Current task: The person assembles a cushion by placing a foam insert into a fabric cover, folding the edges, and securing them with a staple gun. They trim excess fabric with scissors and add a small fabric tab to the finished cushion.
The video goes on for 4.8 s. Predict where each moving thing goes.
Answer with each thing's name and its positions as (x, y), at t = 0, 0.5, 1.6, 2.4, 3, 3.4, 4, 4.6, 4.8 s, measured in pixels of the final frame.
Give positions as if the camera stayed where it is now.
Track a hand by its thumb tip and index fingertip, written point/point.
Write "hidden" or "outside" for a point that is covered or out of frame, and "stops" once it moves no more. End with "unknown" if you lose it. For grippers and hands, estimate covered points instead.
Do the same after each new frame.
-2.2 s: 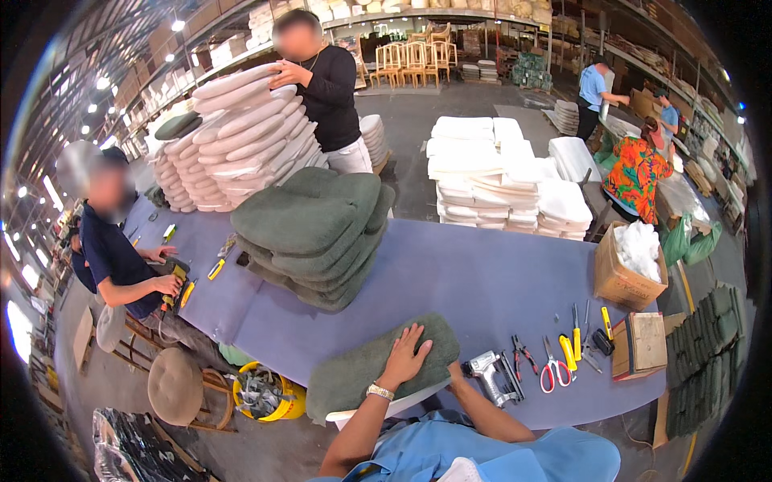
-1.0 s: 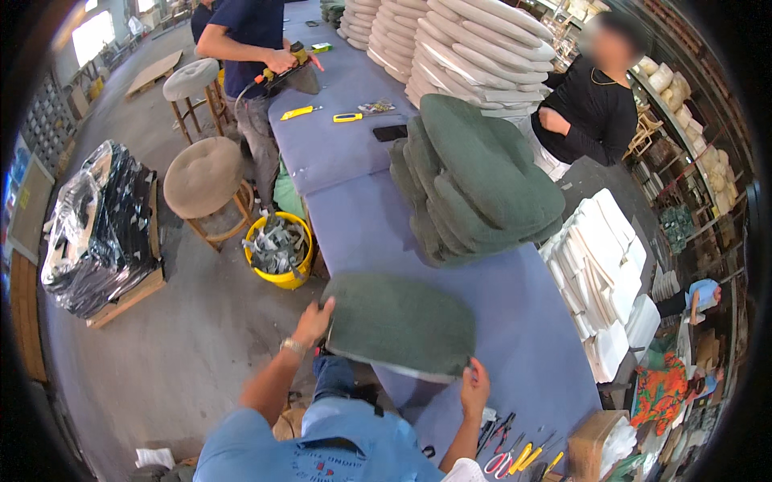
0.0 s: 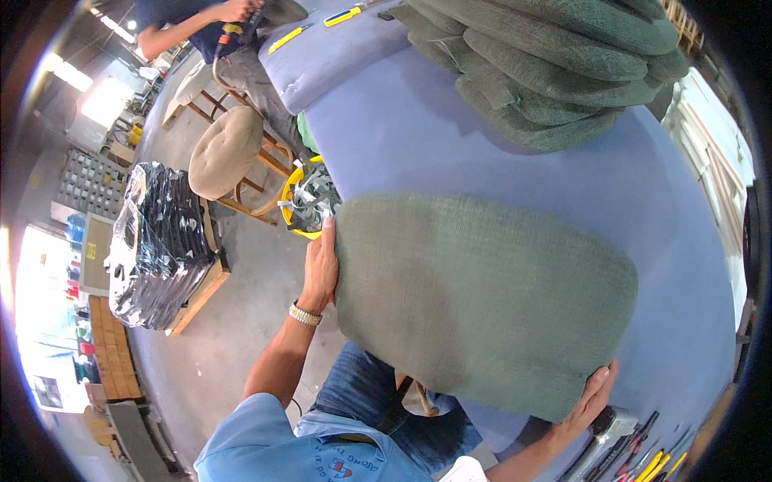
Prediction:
green fabric-covered cushion: (482, 301) (481, 345) (503, 300) (518, 291) (543, 321) (539, 324) (508, 272) (468, 307) (479, 309)
left hand: (329, 217)/(349, 243) (343, 288)/(365, 286) (397, 249)/(378, 212) (393, 177)/(391, 148) (291, 215)/(364, 179) (336, 212)/(387, 198) (404, 195)/(401, 154) (361, 283)/(358, 255) (388, 323)/(370, 280)
right hand: (606, 369)/(607, 353) (623, 410)/(644, 382) (652, 294)/(670, 288) (636, 360)/(663, 301) (622, 380)/(677, 351) (620, 381)/(654, 358) (652, 304)/(675, 274) (456, 361)/(467, 326) (412, 330)/(393, 301)

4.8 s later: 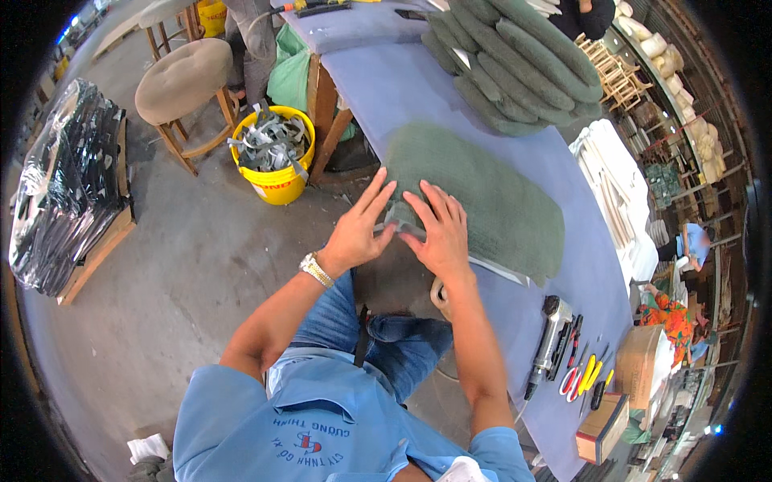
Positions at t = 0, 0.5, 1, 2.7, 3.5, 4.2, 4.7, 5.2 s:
green fabric-covered cushion: (475, 202) (479, 203) (478, 205) (489, 193) (487, 211) (500, 216) (547, 218) (560, 174)
left hand: (390, 226)/(392, 181) (379, 205)/(396, 168) (360, 196)/(381, 166) (390, 132)/(384, 120) (412, 204)/(460, 196) (485, 254)/(527, 255) (528, 199)/(555, 195) (581, 140)/(574, 140)
right hand: (410, 232)/(410, 198) (416, 202)/(411, 186) (398, 196)/(396, 179) (405, 130)/(402, 116) (544, 247)/(550, 236) (546, 241)/(545, 227) (582, 231)/(582, 206) (622, 189)/(613, 173)

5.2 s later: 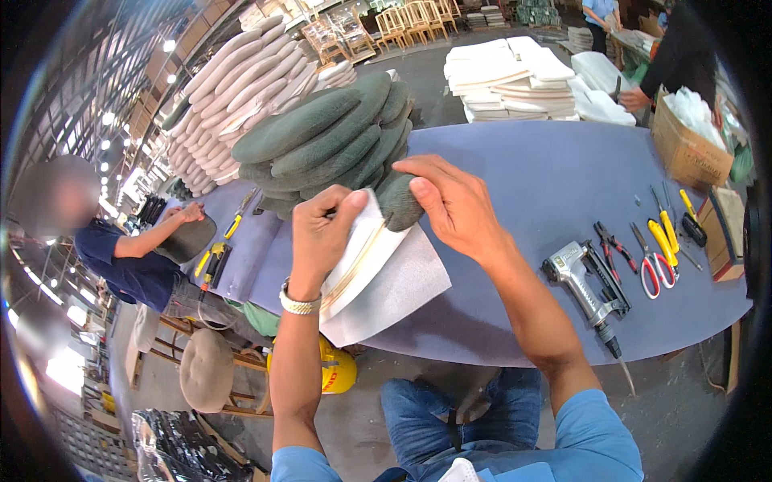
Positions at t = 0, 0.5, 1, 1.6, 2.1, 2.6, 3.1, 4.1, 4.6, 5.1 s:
green fabric-covered cushion: (374, 247) (400, 261) (420, 269) (426, 279) (418, 283) (429, 276) (432, 275) (416, 295) (415, 297) (446, 279)
left hand: (360, 196)/(363, 197) (477, 215)/(482, 196) (511, 214)/(510, 211) (514, 244)/(512, 231) (509, 251)/(513, 234) (507, 252)/(509, 223) (506, 240)/(511, 225) (519, 231)/(514, 228) (519, 231)/(517, 224) (529, 235)/(526, 223)
right hand: (415, 178)/(408, 167) (517, 185)/(493, 186) (540, 197)/(519, 194) (518, 216)/(509, 213) (506, 251)/(500, 221) (517, 242)/(513, 218) (519, 241)/(515, 221) (527, 234)/(525, 211) (531, 236)/(523, 210) (539, 228)/(535, 206)

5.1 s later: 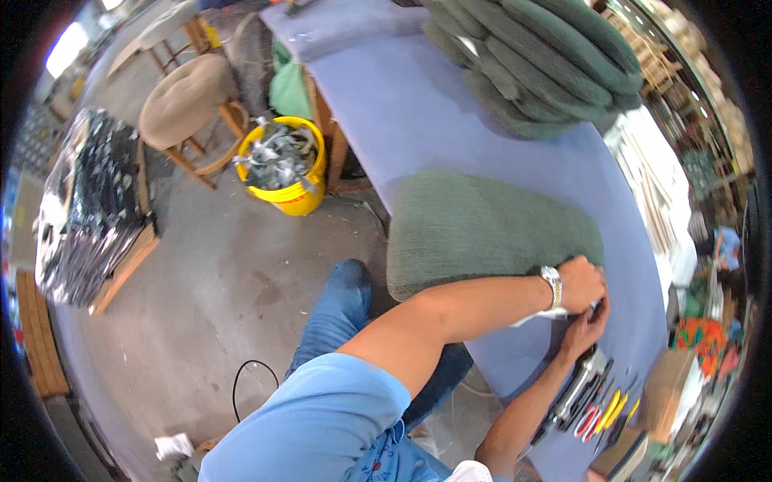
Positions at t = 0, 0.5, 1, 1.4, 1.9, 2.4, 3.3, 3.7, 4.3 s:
green fabric-covered cushion: (495, 241) (495, 235) (506, 233) (512, 252) (683, 285) (543, 292) (534, 267) (529, 266) (533, 286)
left hand: (583, 302)/(589, 292) (575, 312)/(594, 294) (489, 321)/(502, 278) (438, 248)/(429, 211) (489, 173)/(516, 124) (533, 277)/(543, 261) (485, 212)/(486, 190) (461, 203)/(467, 187) (446, 255)/(448, 224)
right hand: (589, 304)/(603, 290) (596, 306)/(602, 282) (597, 292)/(591, 288) (580, 291)/(583, 282) (625, 342)/(678, 334) (587, 374)/(601, 364) (603, 334)/(604, 327) (485, 333)/(496, 318) (490, 318)/(453, 326)

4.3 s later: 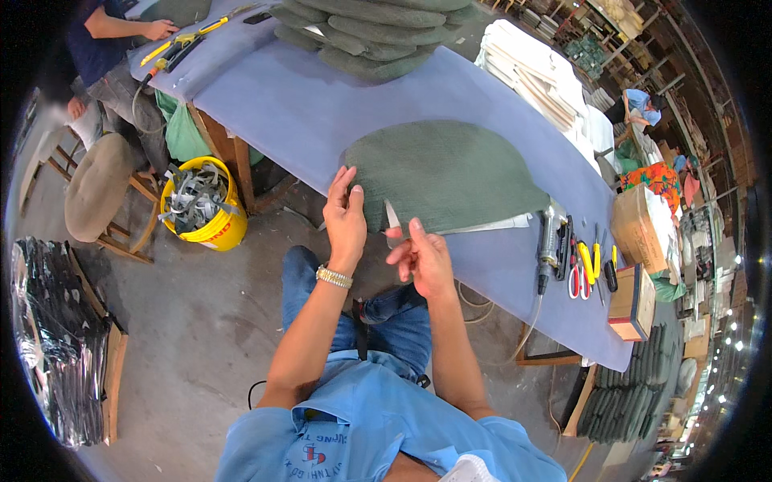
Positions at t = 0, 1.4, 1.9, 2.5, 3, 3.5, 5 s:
green fabric-covered cushion: (440, 177) (481, 172) (481, 172) (477, 174) (481, 168) (469, 128) (461, 122)
left hand: (359, 190)/(349, 167) (405, 202)/(416, 159) (393, 207)/(397, 176) (388, 216)/(401, 192) (380, 198)/(386, 161) (371, 150)/(364, 122) (371, 123)/(365, 107)
right hand: (417, 216)/(393, 241) (447, 191)/(422, 222) (429, 176)/(433, 195) (423, 196)/(412, 232) (420, 187)/(408, 220) (384, 137)/(378, 162) (503, 212)/(504, 210)

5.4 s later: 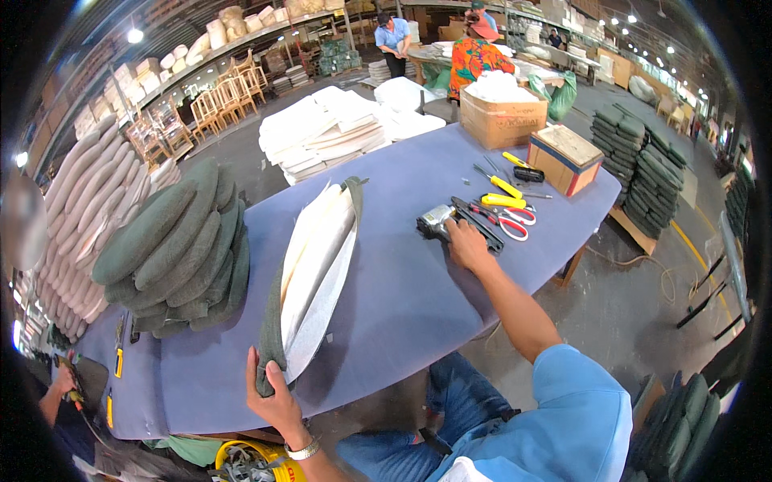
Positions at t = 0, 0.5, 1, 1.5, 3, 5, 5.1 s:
green fabric-covered cushion: (309, 283) (314, 296) (329, 320) (326, 320) (347, 307) (351, 321) (345, 320)
silver pneumatic staple gun: (456, 228) (426, 315) (387, 364) (386, 360) (372, 382) (467, 264) (461, 254)
left hand: (267, 365)/(249, 352) (280, 377)/(258, 363) (325, 370)/(292, 356) (332, 373)/(295, 354) (322, 393)/(294, 369) (337, 387)/(299, 368) (342, 386)/(308, 362)
right hand: (447, 246)/(446, 222) (423, 332)/(418, 303) (387, 391)/(368, 364) (388, 389)/(366, 367) (372, 408)/(362, 392) (461, 272)/(453, 247) (461, 264)/(450, 240)

